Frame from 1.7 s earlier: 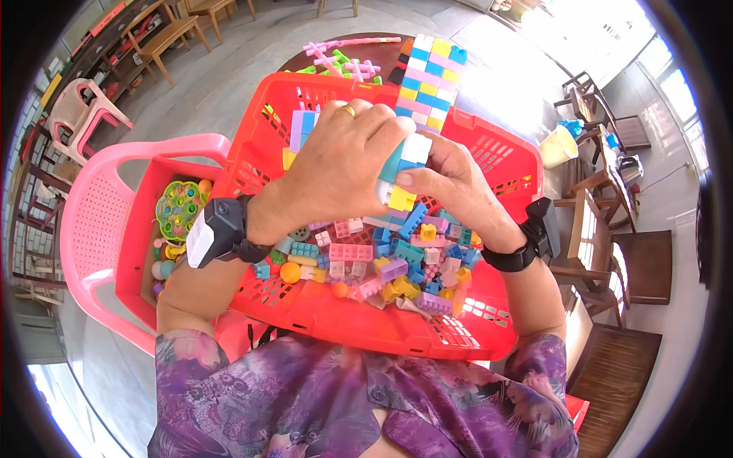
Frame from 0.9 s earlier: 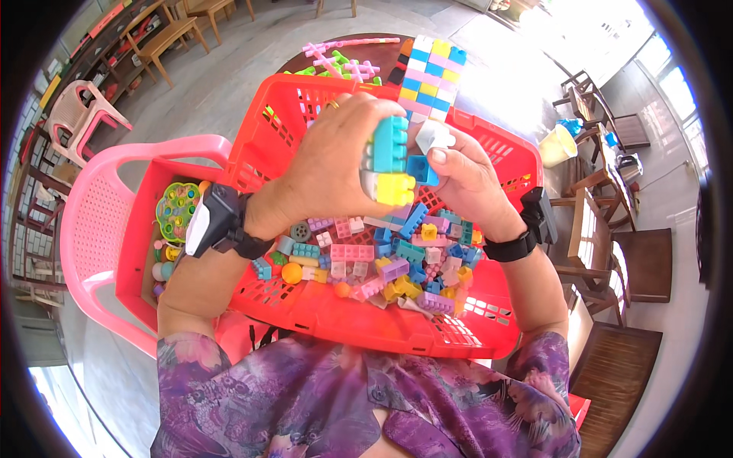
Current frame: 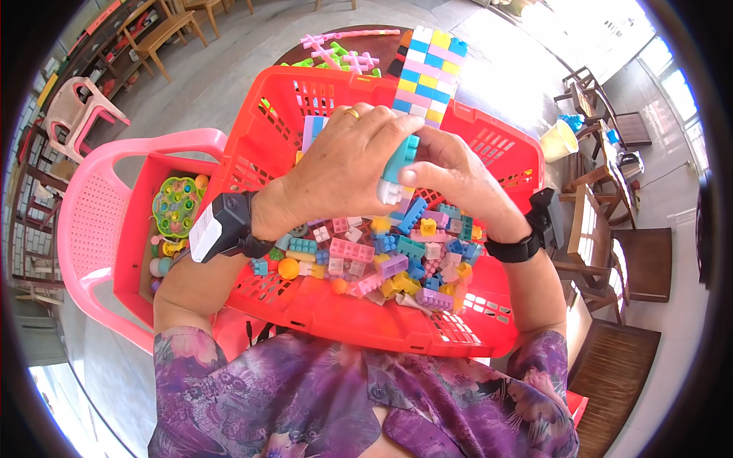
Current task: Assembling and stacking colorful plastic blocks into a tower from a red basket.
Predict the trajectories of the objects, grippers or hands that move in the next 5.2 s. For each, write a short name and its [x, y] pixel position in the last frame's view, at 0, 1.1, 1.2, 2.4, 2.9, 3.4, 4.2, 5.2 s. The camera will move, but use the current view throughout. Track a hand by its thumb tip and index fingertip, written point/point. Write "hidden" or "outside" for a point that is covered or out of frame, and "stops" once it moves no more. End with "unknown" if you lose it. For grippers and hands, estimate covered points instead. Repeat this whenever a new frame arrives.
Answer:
small multicolored block panel: [395, 163] [370, 133] [371, 133] [349, 167] [367, 195] [369, 208] [369, 204] [346, 198]
left hand: [394, 190]/[420, 119] [362, 134]/[353, 102] [361, 133]/[353, 103] [347, 175]/[331, 143] [365, 192]/[366, 150] [378, 216]/[382, 180] [371, 216]/[371, 160] [354, 204]/[354, 153]
right hand: [403, 175]/[389, 148] [423, 147]/[405, 125] [424, 150]/[404, 127] [416, 177]/[411, 151] [388, 201]/[389, 174] [394, 211]/[397, 186] [389, 203]/[392, 175] [392, 197]/[387, 182]

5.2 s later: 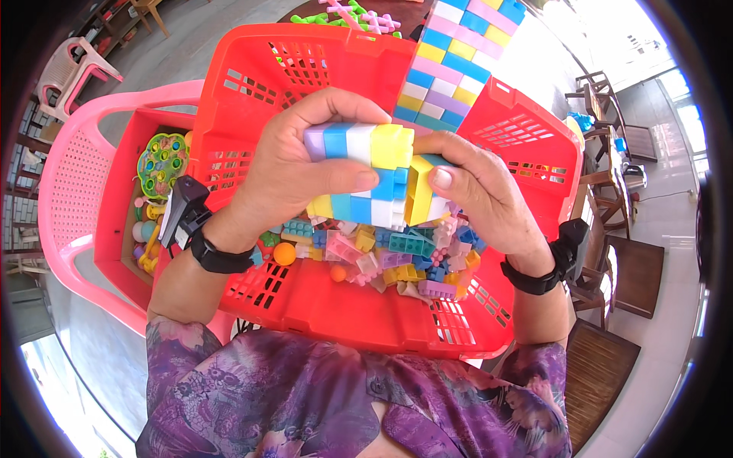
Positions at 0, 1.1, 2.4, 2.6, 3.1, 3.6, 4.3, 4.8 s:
small multicolored block panel: [364, 172] [386, 199] [376, 210] [378, 205] [372, 213] [373, 211] [376, 192] [377, 205]
small blue brick: hidden [419, 181] [427, 164] [425, 173] hidden hidden hidden hidden
left hand: [375, 180]/[379, 118] [397, 197]/[406, 175] [398, 193]/[395, 173] [398, 180]/[391, 166] [390, 182]/[396, 180] [401, 190]/[396, 166] [398, 214]/[393, 147] [392, 228]/[398, 177]
right hand: [422, 178]/[413, 157] [400, 220]/[420, 170] [440, 215]/[424, 158] [408, 213]/[421, 154] [413, 226]/[420, 184] [402, 216]/[401, 145] [409, 199]/[427, 181] [410, 207]/[427, 189]

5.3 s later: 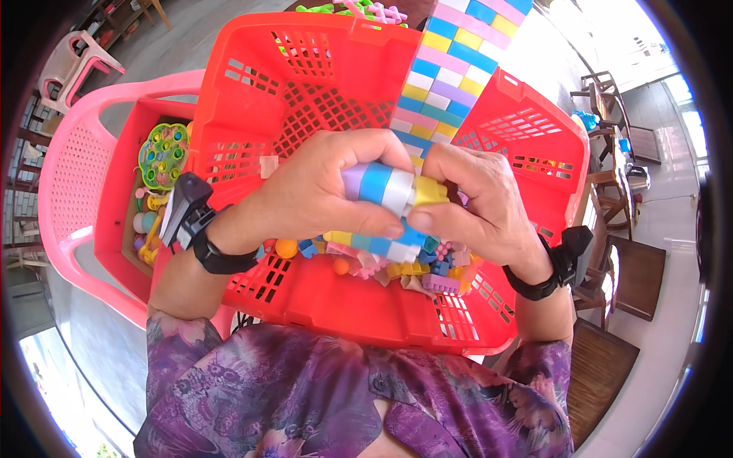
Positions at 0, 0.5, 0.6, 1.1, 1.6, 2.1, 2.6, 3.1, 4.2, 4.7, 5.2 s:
small multicolored block panel: [380, 204] [374, 169] [377, 172] [378, 165] [377, 155] [391, 173] [371, 145] [374, 164] [373, 173] [371, 174] hidden
small yellow brick: hidden hidden hidden hidden hidden hidden hidden hidden hidden [356, 204] [353, 189]
small yellow brick: hidden hidden hidden hidden hidden hidden hidden hidden hidden [369, 208] [360, 187]
long teal brick: hidden hidden hidden hidden hidden hidden [369, 181] [378, 197] [384, 184] [392, 214] [396, 223]
white brick: hidden [387, 147] [393, 152] [402, 150] [400, 146] [417, 165] [437, 152] [362, 239] stops
lavender brick: hidden [336, 150] [343, 152] [347, 138] [348, 135] [369, 156] [339, 125] [352, 140] [367, 138] [375, 159] [404, 184]
left hand: [395, 225]/[398, 178] [394, 187]/[392, 134] [397, 186]/[394, 117] [392, 192]/[398, 131] [387, 180]/[390, 121] [412, 208]/[413, 154] [387, 145]/[383, 118] [395, 167]/[393, 139] [369, 134]/[383, 142] [377, 137]/[394, 145] [370, 145]/[390, 120]
right hand: [417, 211]/[439, 188] [405, 210]/[413, 155] [399, 205]/[411, 163] [415, 195]/[419, 163] [400, 214]/[423, 181] [407, 195]/[422, 167] [422, 177]/[443, 138] [407, 221]/[410, 173] [391, 204]/[416, 157] [396, 215]/[408, 162] [446, 139]/[459, 112]

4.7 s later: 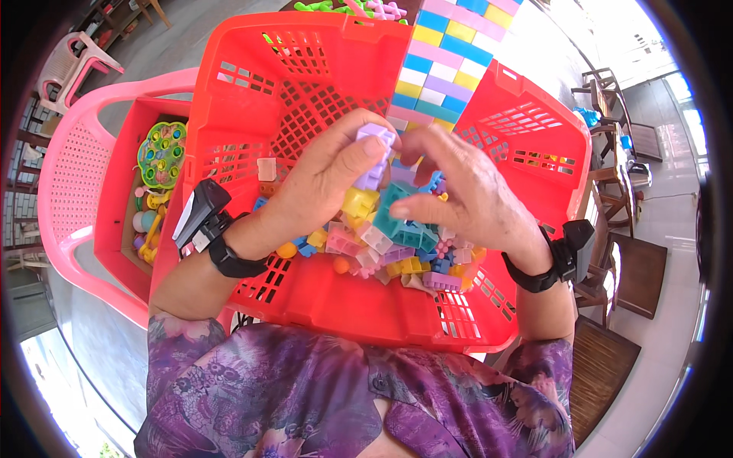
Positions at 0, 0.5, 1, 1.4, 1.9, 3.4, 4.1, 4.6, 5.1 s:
tall multicolored block tower: [443, 66] [443, 66] [443, 66] [443, 66] [443, 66] [450, 37] [433, 43] [436, 47] [425, 52]
small yellow brick: [354, 200] [351, 185] [382, 139] [376, 137] hidden hidden hidden hidden hidden
small yellow brick: [368, 204] [358, 183] [398, 142] [422, 131] [385, 206] hidden hidden hidden hidden
lavender brick: [373, 155] [404, 179] [430, 197] stops
left hand: [375, 131]/[392, 140] [367, 139]/[388, 115] [405, 142]/[403, 128] [379, 154]/[386, 132] [353, 131]/[349, 86] [384, 47]/[391, 27] [367, 51]/[378, 29] unknown
right hand: [395, 211]/[407, 157] [445, 133]/[458, 105] [404, 165]/[415, 133] [429, 151]/[434, 120] [443, 116]/[466, 98] [444, 84]/[446, 51] [425, 90]/[428, 52] [420, 87]/[424, 46] [409, 77]/[426, 50]

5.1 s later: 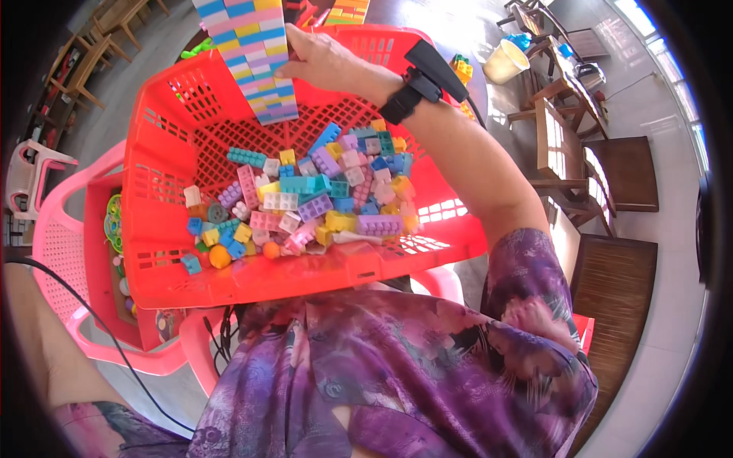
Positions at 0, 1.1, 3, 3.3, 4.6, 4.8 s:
tall multicolored block tower: [254, 52] [243, 62] [254, 55] [242, 44] [243, 43] [249, 39]
right hand: [273, 76]/[282, 45] [280, 97]/[278, 62] [287, 92]/[277, 62] [289, 90]/[272, 57] [320, 18]/outside outside

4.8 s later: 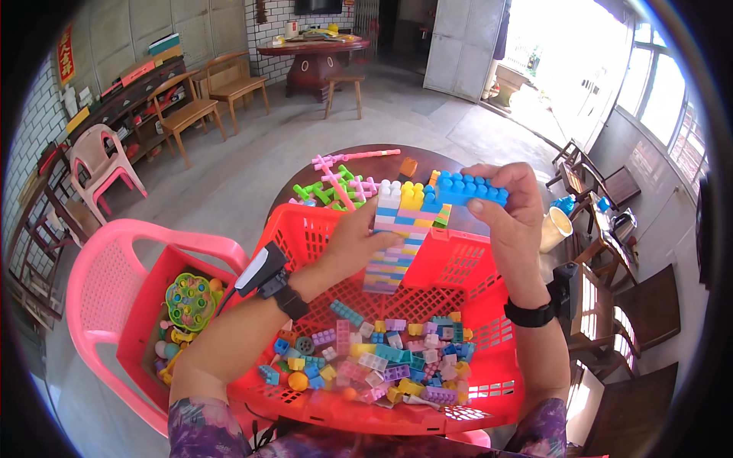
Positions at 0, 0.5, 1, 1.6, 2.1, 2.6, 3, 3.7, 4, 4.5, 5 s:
tall multicolored block tower: [399, 238] [402, 239] [401, 238] [397, 242] [399, 244] [398, 241] [402, 245] [401, 233] [401, 225] stops
long blue brick: [472, 190] [417, 183] [419, 187] [415, 192] [418, 191] [413, 186] [419, 197] [417, 174] [417, 163] [416, 159] [412, 169]
left hand: [400, 238]/[400, 208] [400, 242]/[402, 214] [404, 243]/[400, 219] [392, 220]/[398, 162] [399, 222]/[408, 176] [400, 225]/[403, 176] [403, 237]/[407, 182] [402, 220]/[402, 158] [366, 230]/[354, 181] [374, 321]/[392, 314] [370, 322]/[381, 310]
right hand: [468, 206]/[492, 184] [423, 195]/[420, 172] [426, 203]/[424, 179] [418, 219]/[418, 177] [418, 223]/[426, 170] [415, 221]/[424, 167] [417, 235]/[431, 176] [403, 243]/[411, 206] stops

